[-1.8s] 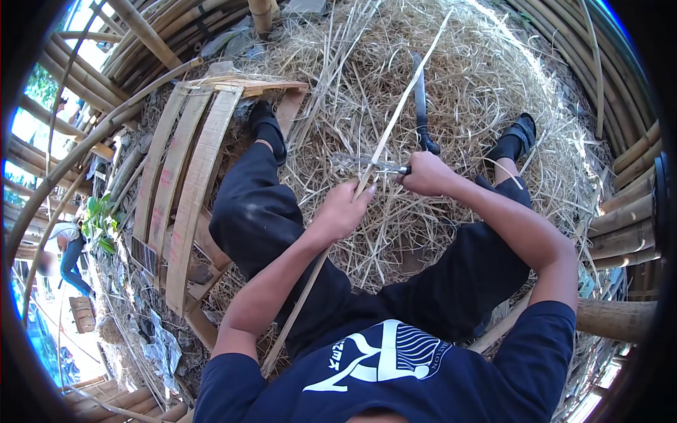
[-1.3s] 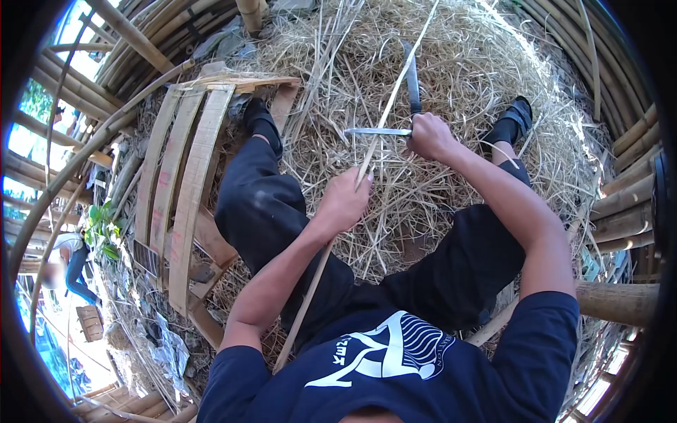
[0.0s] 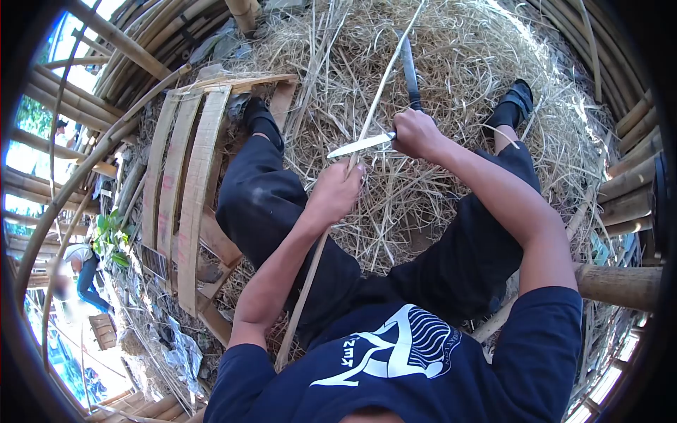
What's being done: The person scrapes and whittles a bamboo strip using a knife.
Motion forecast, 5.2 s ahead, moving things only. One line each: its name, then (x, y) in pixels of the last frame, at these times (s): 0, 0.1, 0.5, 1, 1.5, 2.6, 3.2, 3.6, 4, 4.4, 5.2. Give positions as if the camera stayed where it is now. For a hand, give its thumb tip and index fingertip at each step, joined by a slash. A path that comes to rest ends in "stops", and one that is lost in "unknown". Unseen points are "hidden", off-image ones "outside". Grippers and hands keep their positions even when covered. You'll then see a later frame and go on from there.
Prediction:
long thin bamboo strip: (358, 148) (357, 149) (348, 159) (348, 166) (352, 163) (360, 162) (361, 158) (365, 161) (362, 148) (354, 152) (346, 177)
small black-handled knife: (370, 142) (372, 140) (406, 87) (372, 117) (384, 85) (390, 99) (446, 65) (385, 98) (382, 103) (364, 136) (386, 89)
left hand: (361, 166)/(357, 179) (360, 166)/(354, 178) (353, 180)/(349, 194) (351, 182)/(343, 193) (353, 189)/(348, 202) (351, 209)/(348, 219) (340, 219)/(344, 231) (348, 214)/(349, 217) (348, 199)/(345, 211) (344, 189)/(335, 197) (342, 198)/(335, 204)
right hand: (398, 136)/(406, 136) (400, 134)/(408, 134) (434, 104)/(439, 103) (402, 128)/(409, 129) (413, 94)/(417, 90) (420, 104)/(423, 102) (465, 87)/(470, 87) (404, 115)/(424, 118) (397, 120)/(416, 121) (392, 147)/(399, 144) (406, 106)/(413, 109)

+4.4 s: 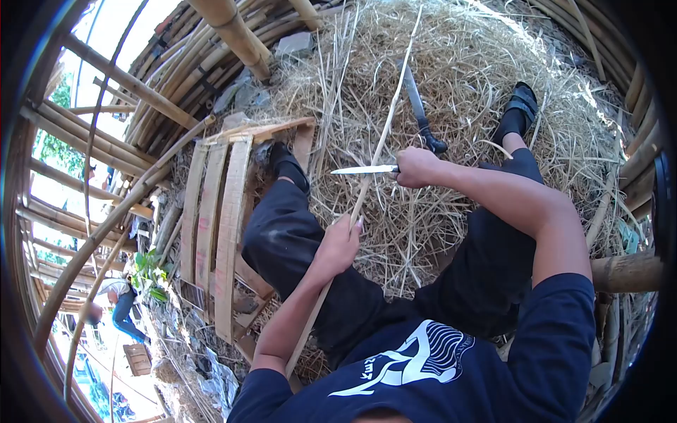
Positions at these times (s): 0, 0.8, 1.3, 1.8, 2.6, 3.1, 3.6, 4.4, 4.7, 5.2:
long thin bamboo strip: (366, 186) (361, 209) (365, 205) (367, 203) (364, 201) (361, 208) (355, 206) (365, 200) (368, 194) (364, 185)
small black-handled knife: (376, 169) (391, 122) (381, 185) (380, 184) (378, 140) (383, 164) (397, 118) (377, 163) (404, 107) (381, 139)
left hand: (360, 221)/(353, 228) (360, 229)/(354, 235) (365, 221)/(359, 230) (367, 218)/(359, 226) (361, 229)/(357, 207) (363, 227)/(358, 201) (356, 234)/(351, 208) (362, 232)/(358, 204) (365, 230)/(360, 204) (357, 233)/(353, 206)
right hand: (403, 176)/(410, 173) (411, 135)/(419, 136) (396, 194)/(417, 189) (405, 178)/(411, 176) (406, 152)/(414, 153) (409, 160)/(414, 160) (420, 137)/(424, 136) (410, 158)/(415, 157) (424, 125)/(430, 125) (398, 148)/(405, 138)

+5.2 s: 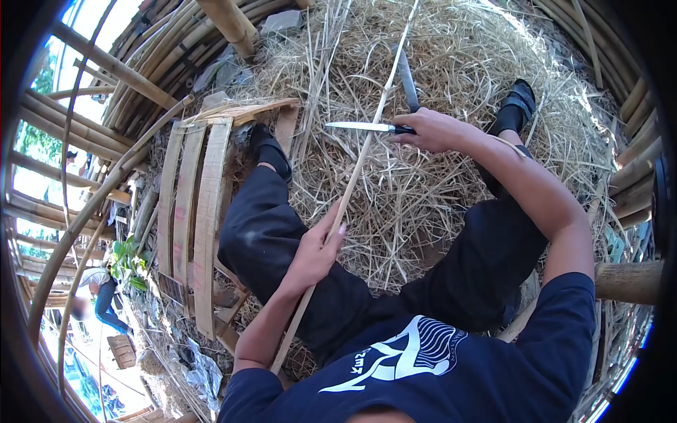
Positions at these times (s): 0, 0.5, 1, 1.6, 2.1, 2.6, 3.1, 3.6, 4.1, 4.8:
long thin bamboo strip: (354, 178) (355, 177) (358, 176) (355, 177) (352, 186) (350, 189) (355, 184) (354, 188) (357, 191) (350, 188)
small black-handled knife: (374, 127) (389, 122) (403, 89) (351, 193) (365, 197) (396, 119) (366, 189) (424, 99) (370, 173) (375, 127)
left hand: (345, 229)/(341, 199) (340, 238)/(336, 209) (341, 239)/(337, 211) (342, 228)/(349, 211) (347, 225)/(354, 223) (345, 228)/(348, 205) (349, 224)/(354, 201) (347, 231)/(349, 207) (356, 227)/(353, 202) (341, 235)/(344, 209)
right hand: (393, 139)/(400, 128) (414, 131)/(422, 134) (429, 101)/(437, 108) (379, 190)/(399, 183) (393, 193)/(406, 184) (420, 135)/(433, 140) (387, 196)/(402, 192) (441, 113)/(452, 129) (393, 172)/(408, 171) (397, 138)/(408, 148)

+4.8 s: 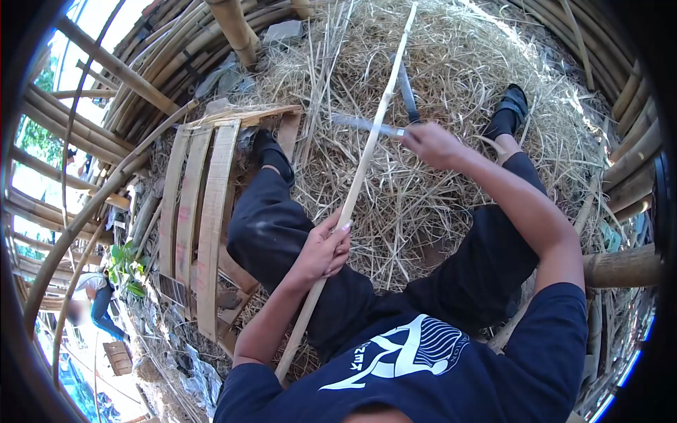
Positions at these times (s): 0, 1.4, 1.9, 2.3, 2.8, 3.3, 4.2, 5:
small black-handled knife: (379, 128) (385, 125) (393, 131) (361, 195) (384, 148) (410, 102) (399, 117) (451, 80)
left hand: (349, 228)/(350, 205) (351, 234)/(347, 210) (355, 229)/(360, 235) (355, 219)/(359, 230) (361, 222)/(358, 231) (353, 230)/(347, 232) (359, 219)/(356, 235) (353, 233)/(349, 245)
right hand: (399, 138)/(409, 148) (412, 136)/(409, 137) (414, 134)/(430, 139) (388, 196)/(403, 197) (407, 154)/(423, 164) (424, 108)/(436, 118) (421, 128)/(436, 142) (460, 94)/(469, 112)

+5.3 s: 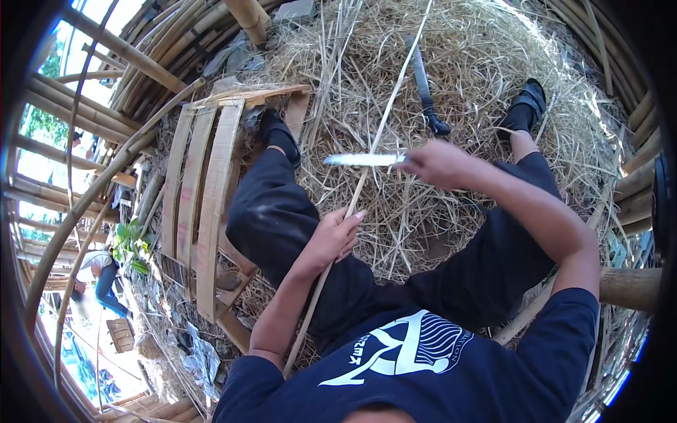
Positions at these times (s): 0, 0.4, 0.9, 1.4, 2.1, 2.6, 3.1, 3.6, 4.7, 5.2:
long thin bamboo strip: (363, 178) (366, 180) (368, 181) (369, 178) (377, 170) (365, 162) (371, 142) (386, 137) (403, 136) (399, 145)
small black-handled knife: (376, 160) (409, 117) (389, 145) (388, 138) (390, 123) (384, 113) (391, 56) (386, 64) (423, 110) (407, 123)
left hand: (361, 214)/(359, 225) (367, 219)/(359, 229) (366, 220)/(357, 226) (368, 219)/(358, 227) (374, 217)/(374, 216) (340, 281)/(344, 273) (345, 255)/(352, 264) (370, 202)/(381, 198) (402, 176)/(410, 181) (395, 166)/(408, 182)
right hand: (401, 166)/(418, 172) (428, 129)/(442, 141) (412, 152)/(424, 161) (409, 147)/(426, 153) (383, 128)/(396, 154) (360, 128)/(378, 143) (368, 69)/(380, 86) (400, 87)/(413, 92) (426, 122)/(440, 124) (421, 137)/(441, 137)

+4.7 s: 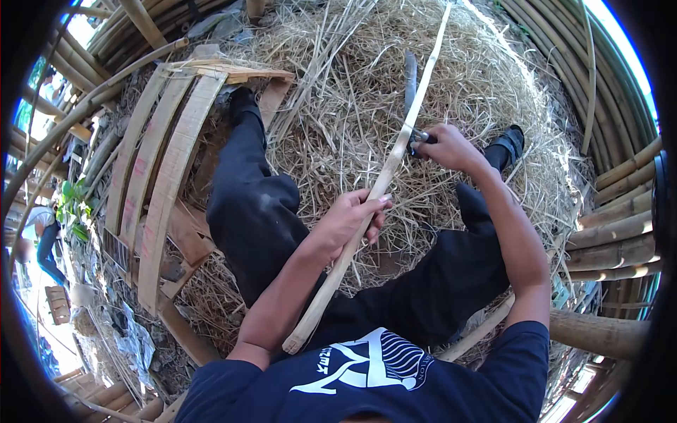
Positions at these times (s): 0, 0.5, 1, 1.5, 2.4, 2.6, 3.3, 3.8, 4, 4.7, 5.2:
long thin bamboo strip: (395, 159) (388, 166) (381, 179) (420, 173) (404, 126) (407, 129) (392, 133) (396, 136) (398, 129) (401, 123) (404, 143)
small black-handled knife: (415, 134) (394, 143) (406, 114) (446, 99) (398, 133) (397, 141) (361, 189) (375, 185) (379, 175) (359, 183) (414, 131)
left hand: (385, 200)/(390, 205) (379, 187)/(387, 205) (363, 174)/(393, 194) (408, 257)/(407, 256) (378, 215)/(378, 225) (380, 216)/(380, 226) (371, 206)/(364, 216) (377, 207)/(369, 216) (375, 202)/(370, 210) (362, 204)/(358, 213) (367, 222)/(359, 233)
right hand: (415, 148)/(427, 152) (405, 160)/(424, 165) (393, 134)/(405, 144) (431, 104)/(427, 116) (414, 155)/(424, 151) (414, 159)/(423, 157) (384, 207)/(400, 207) (396, 186)/(402, 186) (401, 175)/(408, 173) (392, 200)/(398, 197) (434, 150)/(438, 153)

